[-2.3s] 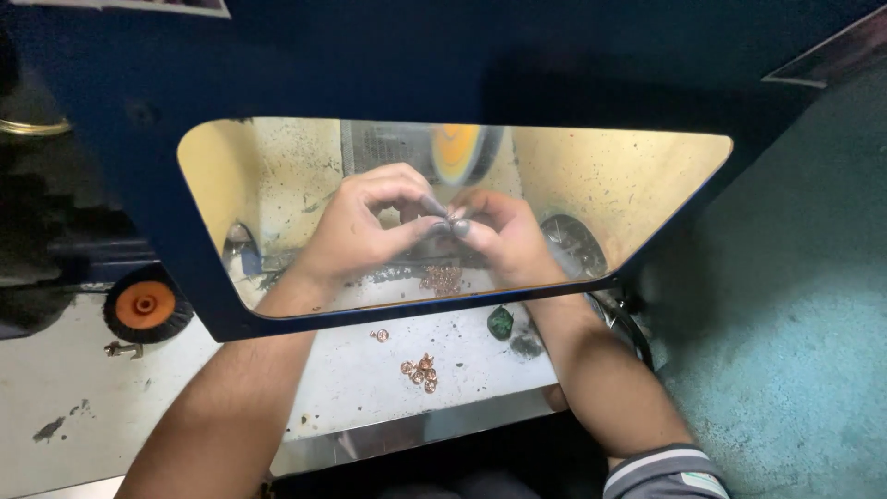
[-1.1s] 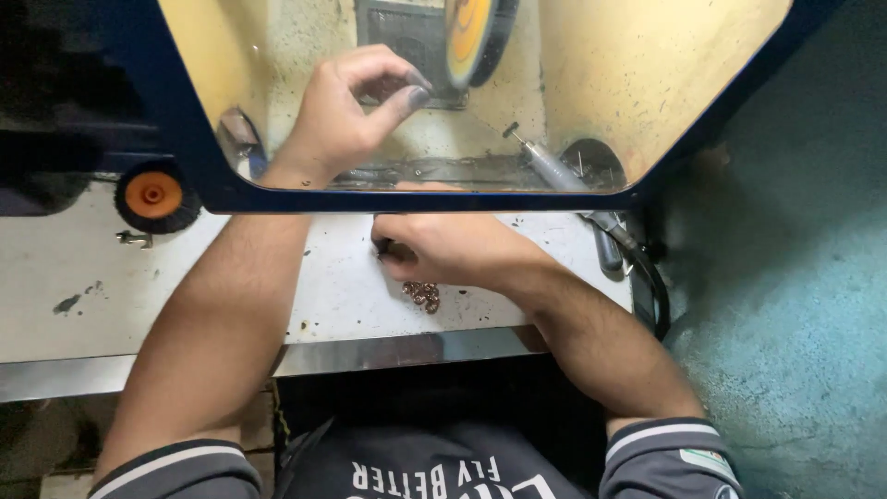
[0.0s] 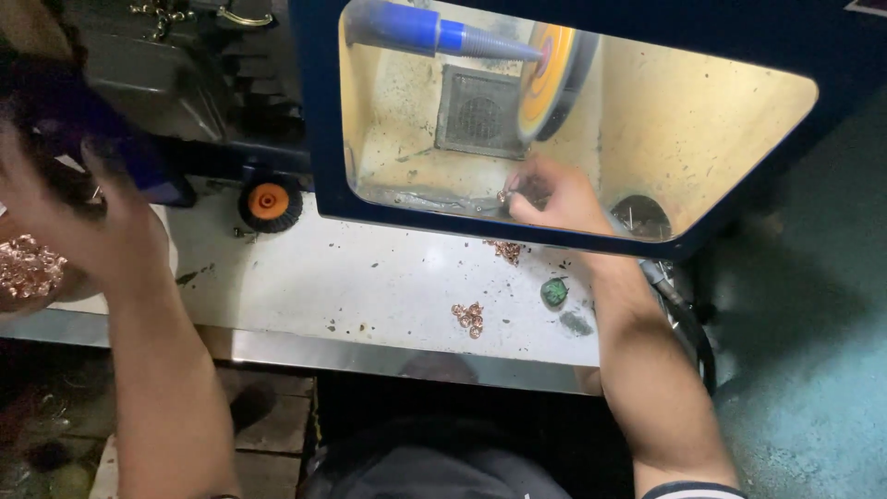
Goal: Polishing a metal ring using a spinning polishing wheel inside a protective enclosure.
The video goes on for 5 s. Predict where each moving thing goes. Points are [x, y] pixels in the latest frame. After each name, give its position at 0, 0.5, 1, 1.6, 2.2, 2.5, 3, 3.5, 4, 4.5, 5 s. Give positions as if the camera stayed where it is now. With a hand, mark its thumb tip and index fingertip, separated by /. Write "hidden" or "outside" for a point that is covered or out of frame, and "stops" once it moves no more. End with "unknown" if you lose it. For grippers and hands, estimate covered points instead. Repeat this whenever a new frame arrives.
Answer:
small copper ring: [504, 198] [504, 198] [526, 182] [540, 183] [533, 177] [530, 172] [526, 164] [523, 162] [528, 153] [532, 156] [526, 163]
left hand: [71, 139]/[6, 115] [75, 157]/[5, 153] [473, 253]/[459, 248] [531, 185]/[528, 164] [521, 168]/[527, 159] [514, 173]/[524, 161] [514, 160]/[527, 150] [513, 158]/[523, 146] [521, 144]/[521, 141] [527, 151]/[522, 147] [518, 161]/[525, 145]
right hand: [519, 201]/[509, 193] [516, 201]/[512, 193] [525, 184]/[523, 168] [544, 177]/[542, 168] [543, 180]/[544, 172] [535, 174]/[530, 172] [524, 171]/[513, 172] [519, 173]/[518, 170] [529, 145]/[530, 151] [527, 150]/[535, 159] [522, 172]/[530, 182]

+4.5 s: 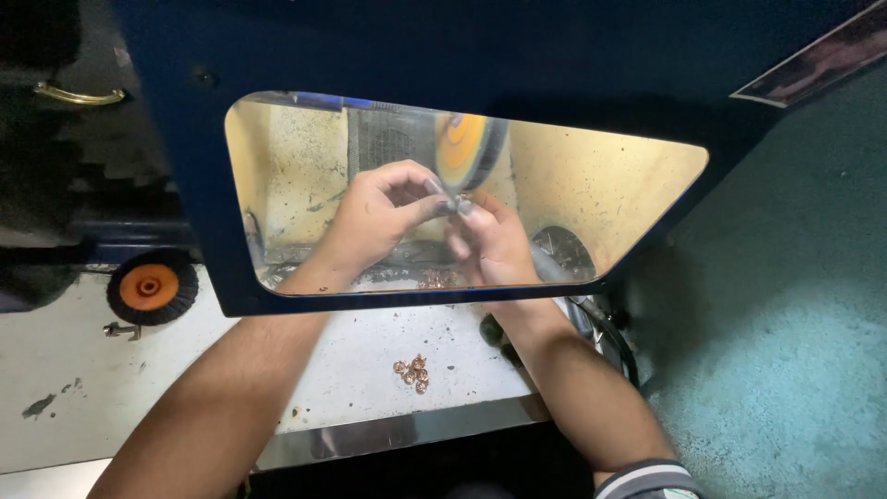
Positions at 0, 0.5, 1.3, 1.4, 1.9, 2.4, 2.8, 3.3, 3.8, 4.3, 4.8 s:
small copper ring: [457, 201] [453, 207] [444, 204] [450, 201] [450, 196] [449, 195] [453, 219] [450, 198] [450, 201] [449, 195] [451, 205]
left hand: [452, 198]/[447, 194] [446, 211]/[451, 195] [441, 204]/[439, 203] [445, 209]/[442, 204] [442, 193]/[443, 187] [444, 192]/[445, 191] [442, 220]/[453, 209] [438, 198]/[447, 188] [436, 197]/[446, 189] [438, 189]/[443, 182] [446, 212]/[444, 201]
right hand: [453, 199]/[461, 207] [449, 216]/[457, 224] [440, 215]/[451, 197] [444, 210]/[451, 197] [451, 193]/[447, 197] [448, 196]/[452, 205] [450, 224]/[450, 227] [450, 210]/[445, 206] [452, 208]/[448, 207] [452, 198]/[449, 197] [448, 216]/[449, 212]

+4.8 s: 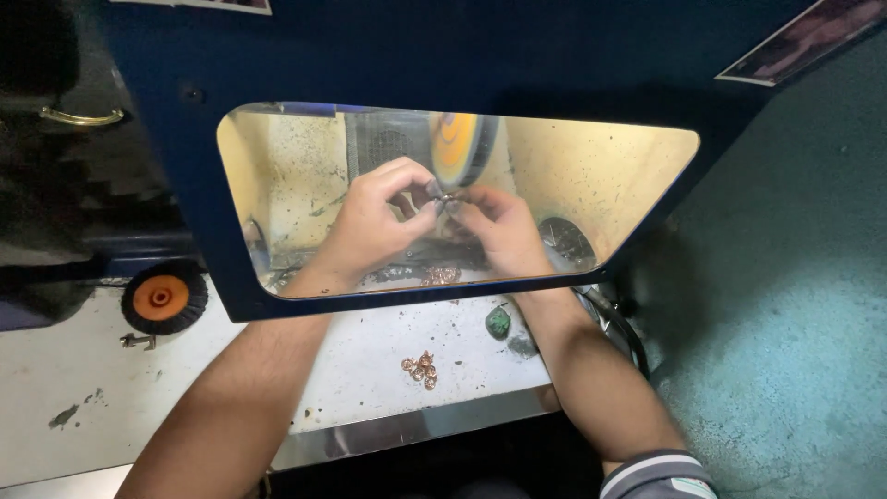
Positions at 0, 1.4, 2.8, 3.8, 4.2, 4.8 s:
left hand: [442, 206]/[440, 195] [435, 188]/[441, 183] [442, 185]/[440, 180] [446, 201]/[446, 195] [449, 191]/[448, 190] [449, 189]/[448, 187]
right hand: [445, 211]/[447, 207] [449, 189]/[443, 192] [437, 203]/[441, 196] [461, 204]/[459, 205] [465, 188]/[456, 193] [458, 190]/[453, 196]

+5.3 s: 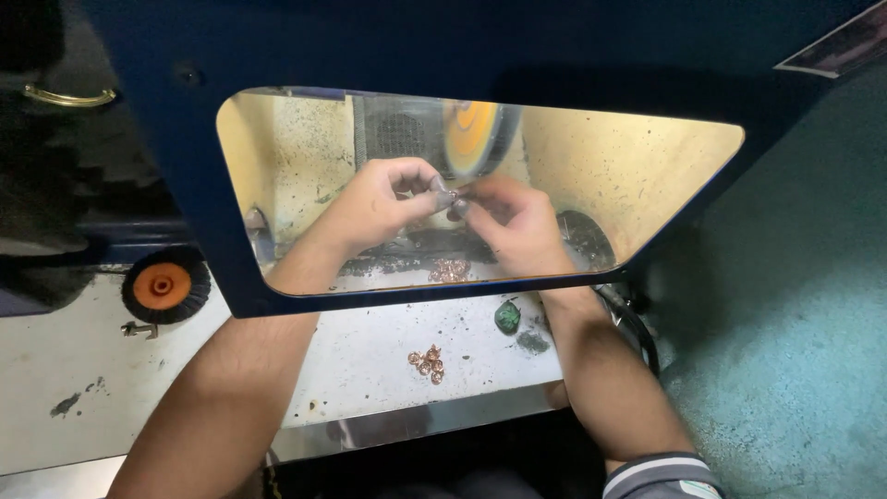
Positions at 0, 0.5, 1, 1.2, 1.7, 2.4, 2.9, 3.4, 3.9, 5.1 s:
small copper ring: [457, 197] [454, 178] [457, 197] [458, 185] [456, 181] [458, 198] [460, 200] [460, 195] [464, 187] [467, 193]
left hand: [445, 200]/[447, 200] [448, 166]/[452, 169] [459, 191]/[459, 191] [453, 183]/[454, 184] [448, 176]/[452, 170] [458, 212]/[464, 186] [454, 204]/[457, 188] [449, 199]/[453, 190] [453, 192]/[454, 186] [455, 193]/[454, 187]
right hand: [461, 207]/[457, 192] [458, 180]/[452, 188] [449, 217]/[450, 210] [454, 193]/[452, 201] [461, 180]/[460, 189] [464, 209]/[462, 198] [462, 203]/[459, 201] [452, 212]/[453, 196] [467, 188]/[461, 189] [462, 201]/[473, 192]

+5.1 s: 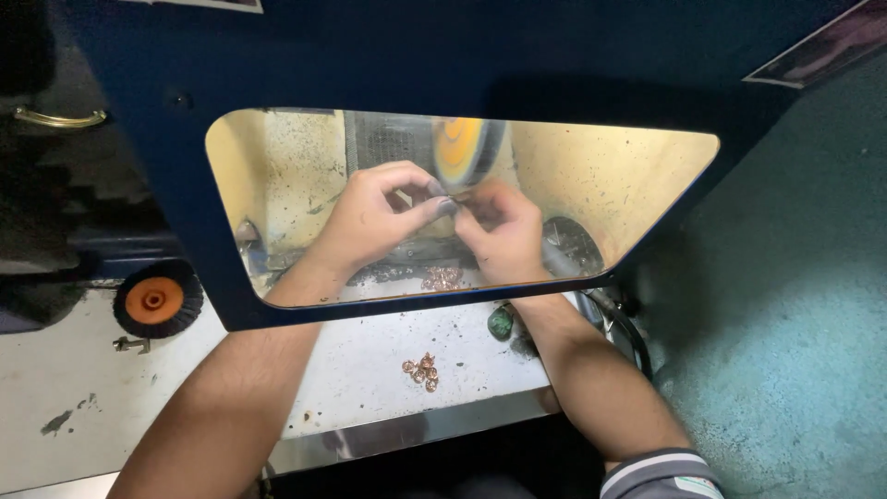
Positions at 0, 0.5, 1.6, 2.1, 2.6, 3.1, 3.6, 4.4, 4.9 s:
small copper ring: [459, 201] [452, 196] [451, 192] [454, 193] [452, 273] hidden hidden hidden hidden
small copper ring: hidden hidden hidden hidden hidden hidden [430, 357] [434, 336] [452, 212]
left hand: [446, 201]/[446, 196] [439, 195]/[443, 190] [443, 183]/[444, 177] [445, 182]/[447, 182] [419, 179]/[428, 193] [435, 193]/[433, 201] [444, 198]/[443, 203] [440, 188]/[442, 193] [445, 220]/[453, 199]
right hand: [454, 209]/[465, 200] [442, 204]/[437, 194] [459, 189]/[448, 192] [456, 191]/[452, 196] [459, 273]/[454, 272] [445, 367]/[427, 367] [442, 356]/[438, 355] [432, 331]/[428, 327] [462, 221]/[461, 190]

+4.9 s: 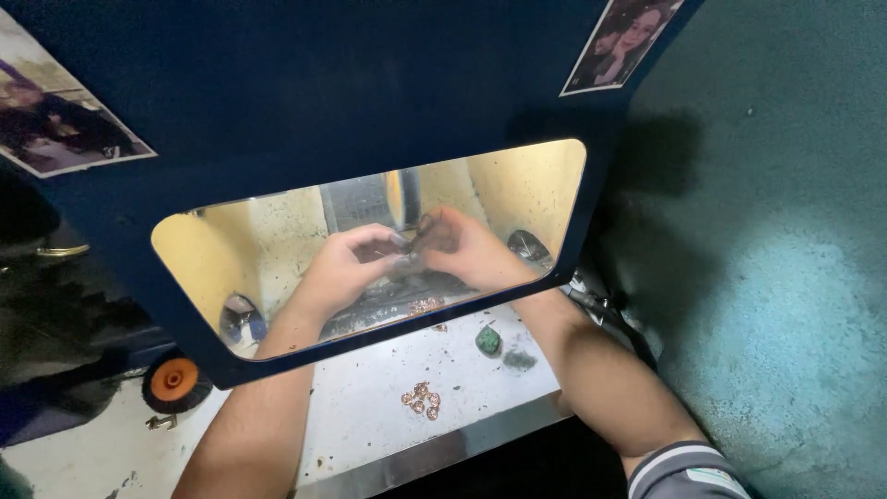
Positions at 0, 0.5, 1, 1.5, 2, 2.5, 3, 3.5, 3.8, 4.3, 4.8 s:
small copper ring: [413, 252] [412, 232] [384, 229] [370, 219] [374, 218] [386, 228] [399, 236] stops
green polishing compound lump: [488, 341] [488, 341] [489, 334] [401, 235] [439, 225] [480, 355] stops
left hand: [403, 261]/[408, 241] [395, 247]/[397, 232] [384, 237]/[380, 223] [368, 221]/[361, 210] [372, 221]/[365, 211] [388, 233]/[386, 222] [394, 236]/[390, 226] [395, 239]/[397, 227] [396, 232]/[397, 224] [397, 233]/[398, 228] [394, 237]/[396, 232]
right hand: [423, 259]/[417, 231] [428, 241]/[428, 221] [484, 349]/[476, 317] [397, 245]/[421, 208] [434, 246]/[470, 218] [456, 344]/[470, 327] [399, 239]/[395, 223] [403, 238]/[398, 233] [408, 230]/[407, 232] [405, 230]/[409, 232] [401, 240]/[408, 240]

